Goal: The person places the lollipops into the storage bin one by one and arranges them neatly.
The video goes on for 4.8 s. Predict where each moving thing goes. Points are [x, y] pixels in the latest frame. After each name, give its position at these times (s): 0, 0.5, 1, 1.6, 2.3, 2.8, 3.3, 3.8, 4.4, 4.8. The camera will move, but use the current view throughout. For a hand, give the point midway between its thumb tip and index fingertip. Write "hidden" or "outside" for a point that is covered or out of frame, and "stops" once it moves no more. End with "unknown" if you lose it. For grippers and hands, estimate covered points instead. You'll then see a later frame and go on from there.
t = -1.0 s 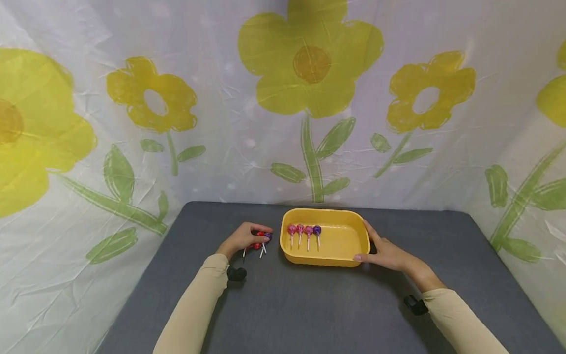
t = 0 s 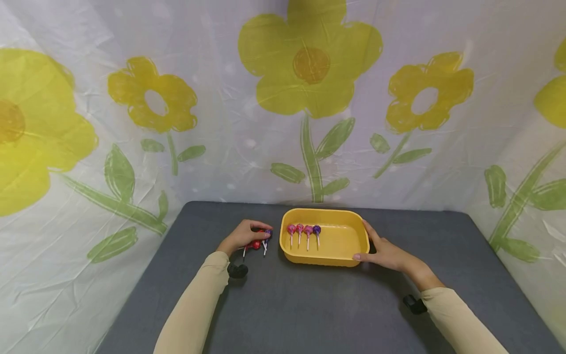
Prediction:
purple lollipop: [267, 236] [267, 234] [270, 216] [283, 201] [309, 200] [321, 204] [326, 207] [328, 214] [330, 222] [330, 227]
left hand: [267, 232] [266, 228] [268, 213] [280, 198] [305, 196] [317, 200] [320, 202] [324, 210] [326, 218] [326, 222]

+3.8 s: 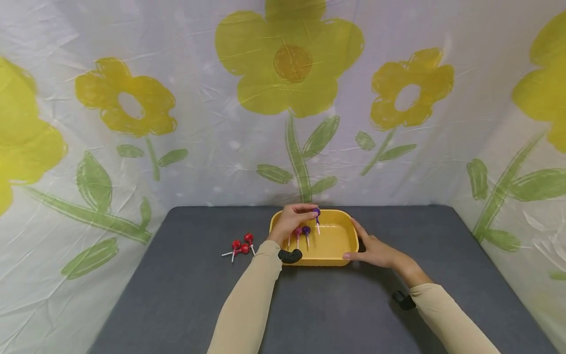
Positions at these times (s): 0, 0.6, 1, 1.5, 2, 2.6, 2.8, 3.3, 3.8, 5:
purple lollipop: [317, 214] [319, 222] [319, 227] [319, 229] [318, 231] [318, 231] [320, 230] [321, 229] [320, 221] [317, 227]
left hand: [312, 210] [315, 217] [315, 221] [316, 226] [315, 226] [316, 229] [318, 226] [318, 224] [318, 216] [314, 221]

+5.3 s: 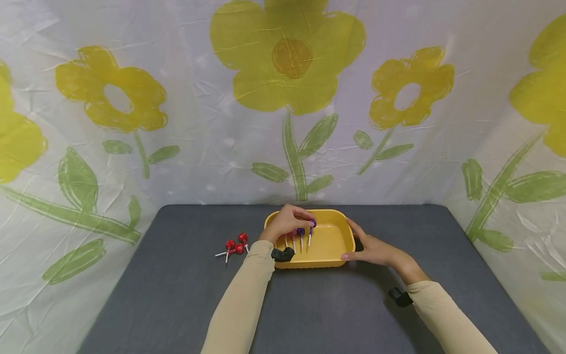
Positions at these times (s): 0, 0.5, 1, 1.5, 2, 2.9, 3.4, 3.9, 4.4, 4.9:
left hand: [309, 221] [310, 224] [308, 224] [308, 226] [307, 227] [302, 226] [303, 225] [305, 227] [304, 226] [299, 229]

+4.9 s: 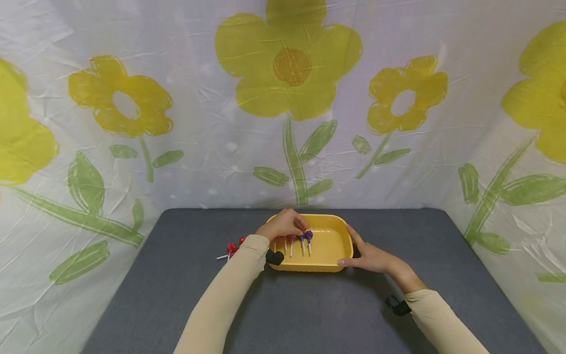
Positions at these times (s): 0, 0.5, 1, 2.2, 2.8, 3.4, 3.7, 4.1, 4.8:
left hand: [300, 231] [294, 230] [290, 231] [289, 232] [278, 215] [241, 224] [233, 236] [229, 245] [230, 246]

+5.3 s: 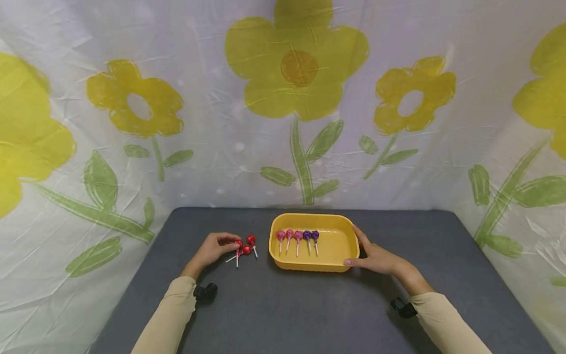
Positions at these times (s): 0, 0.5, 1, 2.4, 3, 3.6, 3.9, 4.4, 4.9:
red lollipop: [238, 247] [238, 236] [245, 225] [293, 201] [311, 208] [322, 219] [323, 221] [324, 225] [325, 228]
left hand: [236, 243] [236, 234] [243, 221] [290, 198] [306, 204] [316, 215] [318, 217] [320, 221] [321, 224]

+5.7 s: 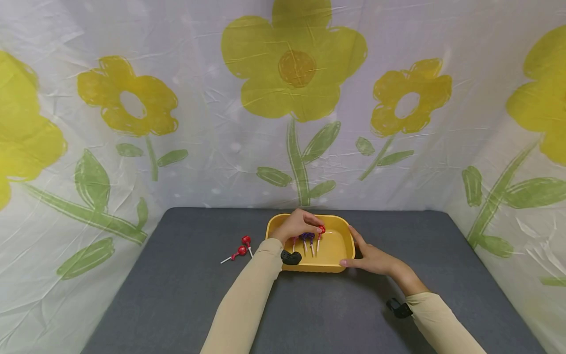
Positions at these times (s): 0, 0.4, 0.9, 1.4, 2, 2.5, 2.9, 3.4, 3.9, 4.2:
red lollipop: [321, 232] [326, 246] [326, 241] [325, 242] [326, 245] [327, 245] [327, 245] [322, 240] stops
left hand: [318, 228] [318, 230] [322, 236] [321, 235] [322, 236] [322, 238] [322, 239] [319, 234] stops

